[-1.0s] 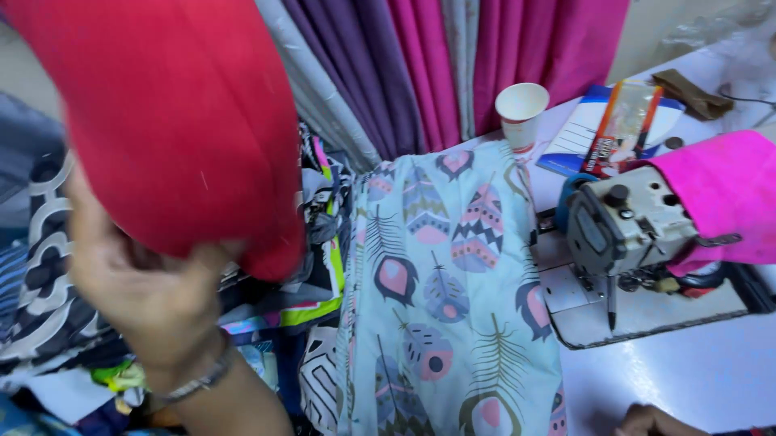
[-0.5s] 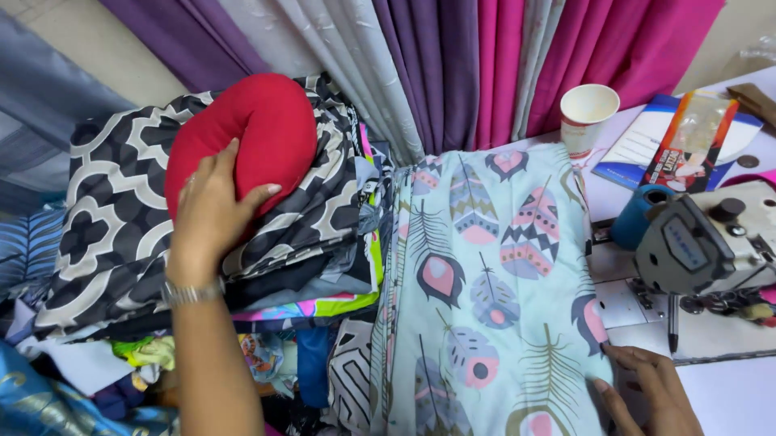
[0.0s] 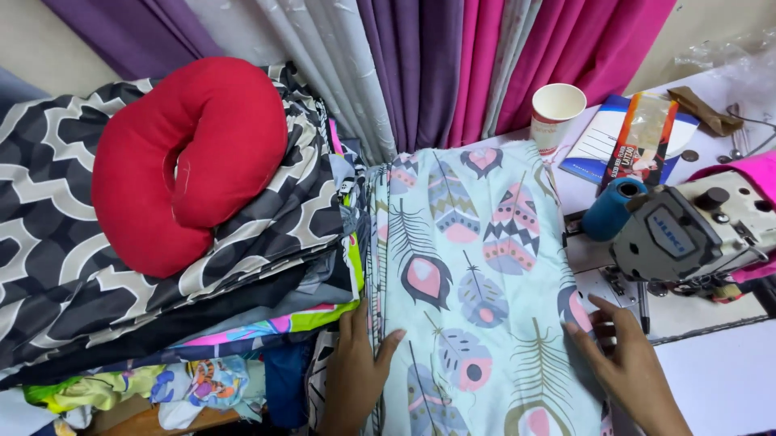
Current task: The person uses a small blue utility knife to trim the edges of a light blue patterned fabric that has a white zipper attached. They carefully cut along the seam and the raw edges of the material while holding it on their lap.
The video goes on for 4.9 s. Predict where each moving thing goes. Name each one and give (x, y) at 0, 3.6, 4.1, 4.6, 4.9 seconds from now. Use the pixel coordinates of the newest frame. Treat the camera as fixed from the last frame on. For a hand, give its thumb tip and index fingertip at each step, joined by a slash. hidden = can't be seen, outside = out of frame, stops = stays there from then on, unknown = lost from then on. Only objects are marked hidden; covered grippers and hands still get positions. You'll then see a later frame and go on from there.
light blue feather-print fabric with white zipper: (479, 297) (465, 300) (480, 301) (525, 224) (602, 265)
left hand: (399, 325)/(364, 296) (395, 328)/(365, 310) (397, 322)/(359, 300) (607, 357)/(592, 308) (716, 349)/(691, 396)

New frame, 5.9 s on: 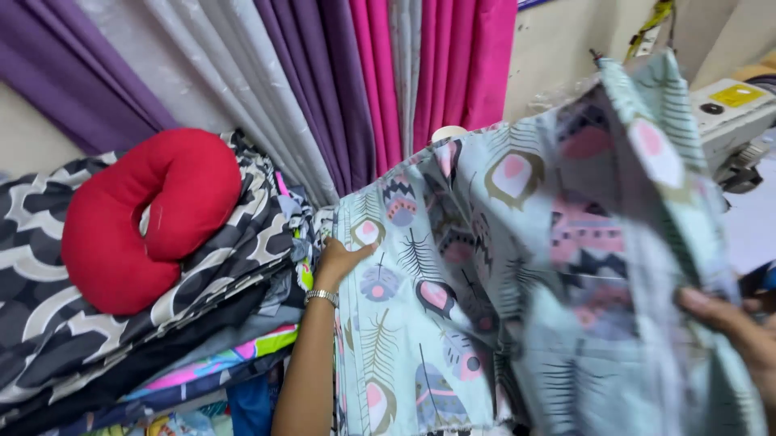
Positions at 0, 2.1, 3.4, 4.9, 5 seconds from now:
light blue feather-print fabric with white zipper: (558, 266) (401, 316) (422, 298) stops
small blue-handled cutter (thread snips): (757, 288) (655, 435) outside outside outside
left hand: (378, 245)/(329, 240) (356, 382)/(371, 356) (564, 400)/(557, 405) stops
right hand: (693, 294)/(741, 298) (621, 419)/(616, 407) outside/(598, 433) outside outside

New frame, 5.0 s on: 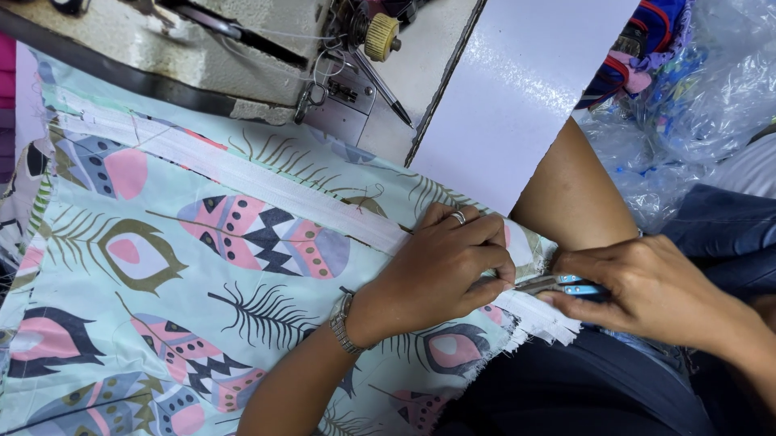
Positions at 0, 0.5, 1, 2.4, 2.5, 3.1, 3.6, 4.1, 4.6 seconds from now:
small blue-handled cutter (thread snips): (560, 286) (554, 296) (553, 298) (538, 292) (537, 293) (535, 294) (568, 300) (539, 309) (534, 291)
left hand: (502, 275)/(499, 282) (507, 277)/(501, 286) (504, 278)/(501, 286) (484, 257)/(477, 266) (485, 258)/(478, 267) (484, 262)/(481, 271) (462, 263)/(466, 261) (425, 231)/(440, 261) (434, 242)/(446, 263)
right hand: (552, 299)/(564, 283) (540, 304)/(561, 296) (535, 308)/(543, 300) (521, 300)/(534, 295) (519, 300)/(532, 293) (519, 301)/(527, 290) (563, 312)/(577, 296) (541, 324)/(530, 314) (525, 302)/(534, 298)

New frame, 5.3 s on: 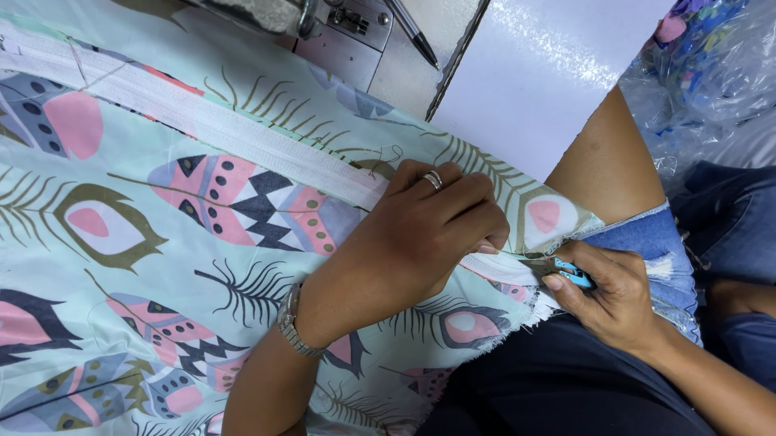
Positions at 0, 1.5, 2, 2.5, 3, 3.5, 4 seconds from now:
light blue feather-print fabric with white zipper: (226, 288) (222, 286) (220, 287) (222, 287) (218, 290) (214, 292) (209, 298)
left hand: (434, 220)/(480, 245) (455, 219)/(478, 250) (471, 220)/(480, 251) (452, 223)/(483, 251) (437, 201)/(449, 227) (433, 201)/(447, 232) (438, 203)/(447, 236)

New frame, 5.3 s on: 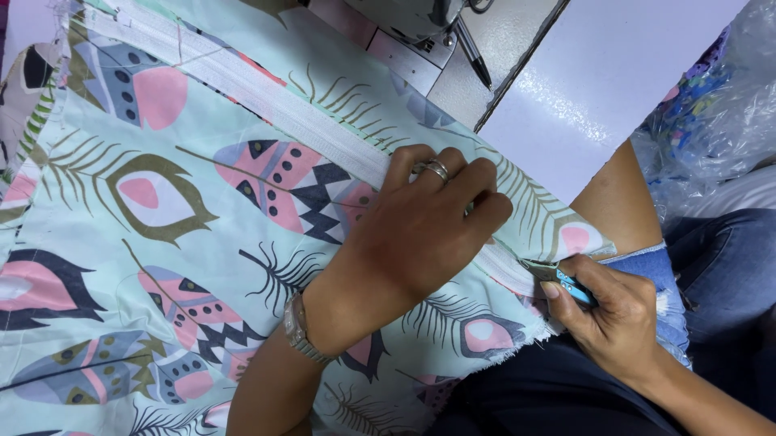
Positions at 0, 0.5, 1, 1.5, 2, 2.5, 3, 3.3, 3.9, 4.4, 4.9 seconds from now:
light blue feather-print fabric with white zipper: (261, 279) (255, 282) (252, 286) (249, 288) (246, 291) (243, 292) (242, 295) (243, 295) (243, 295) (247, 292) (237, 295)
small blue-handled cutter (thread snips): (559, 280) (559, 279) (554, 276) (549, 273) (546, 269) (544, 268) (539, 269) (540, 269) (539, 270) (535, 263) (540, 260)
left hand: (454, 195)/(478, 214) (473, 199)/(481, 224) (466, 199)/(474, 232) (463, 200)/(475, 234) (446, 194)/(459, 222) (458, 200)/(463, 228) (461, 205)/(463, 234) (464, 209)/(463, 238) (464, 209)/(461, 242) (464, 218)/(457, 229) (408, 177)/(424, 220)
right hand: (551, 285)/(557, 279) (550, 284)/(557, 274) (544, 284)/(555, 279) (539, 282)/(552, 280) (537, 275)/(547, 276) (533, 275)/(543, 273) (529, 275)/(540, 273) (531, 276)/(538, 274) (530, 276)/(535, 277) (526, 268)/(531, 274) (532, 266)/(539, 276)

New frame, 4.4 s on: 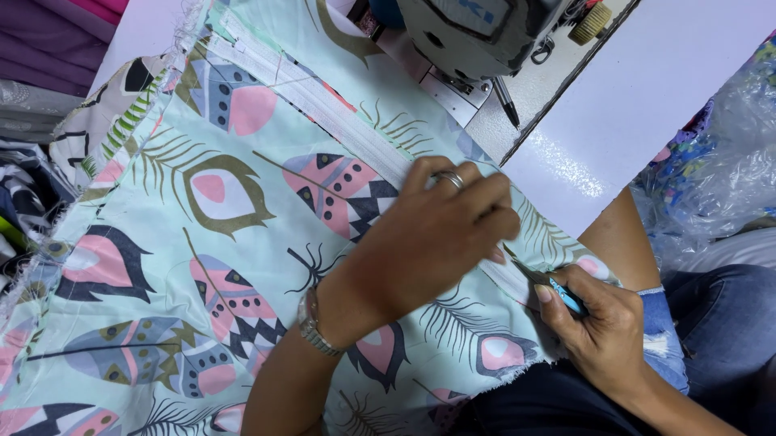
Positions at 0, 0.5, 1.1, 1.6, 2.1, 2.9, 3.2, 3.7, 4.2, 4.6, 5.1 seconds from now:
small blue-handled cutter (thread snips): (550, 286) (554, 285) (545, 275) (544, 275) (542, 274) (538, 264) stops
left hand: (497, 234)/(491, 242) (453, 194)/(466, 230) (453, 196)/(459, 238) (464, 197)/(467, 236) (464, 201)/(465, 238) (435, 188)/(461, 205) (419, 170)/(440, 206) (421, 170)/(442, 209) (424, 176)/(442, 211) stops
right hand: (543, 289)/(546, 296) (547, 289)/(553, 300) (539, 280)/(548, 292) (538, 280)/(544, 285) (534, 278)/(543, 284) (531, 269)/(545, 283) (531, 266)/(543, 278) (536, 266)/(546, 283) (531, 265)/(539, 270) (529, 265)/(536, 270) (530, 264)/(540, 280)

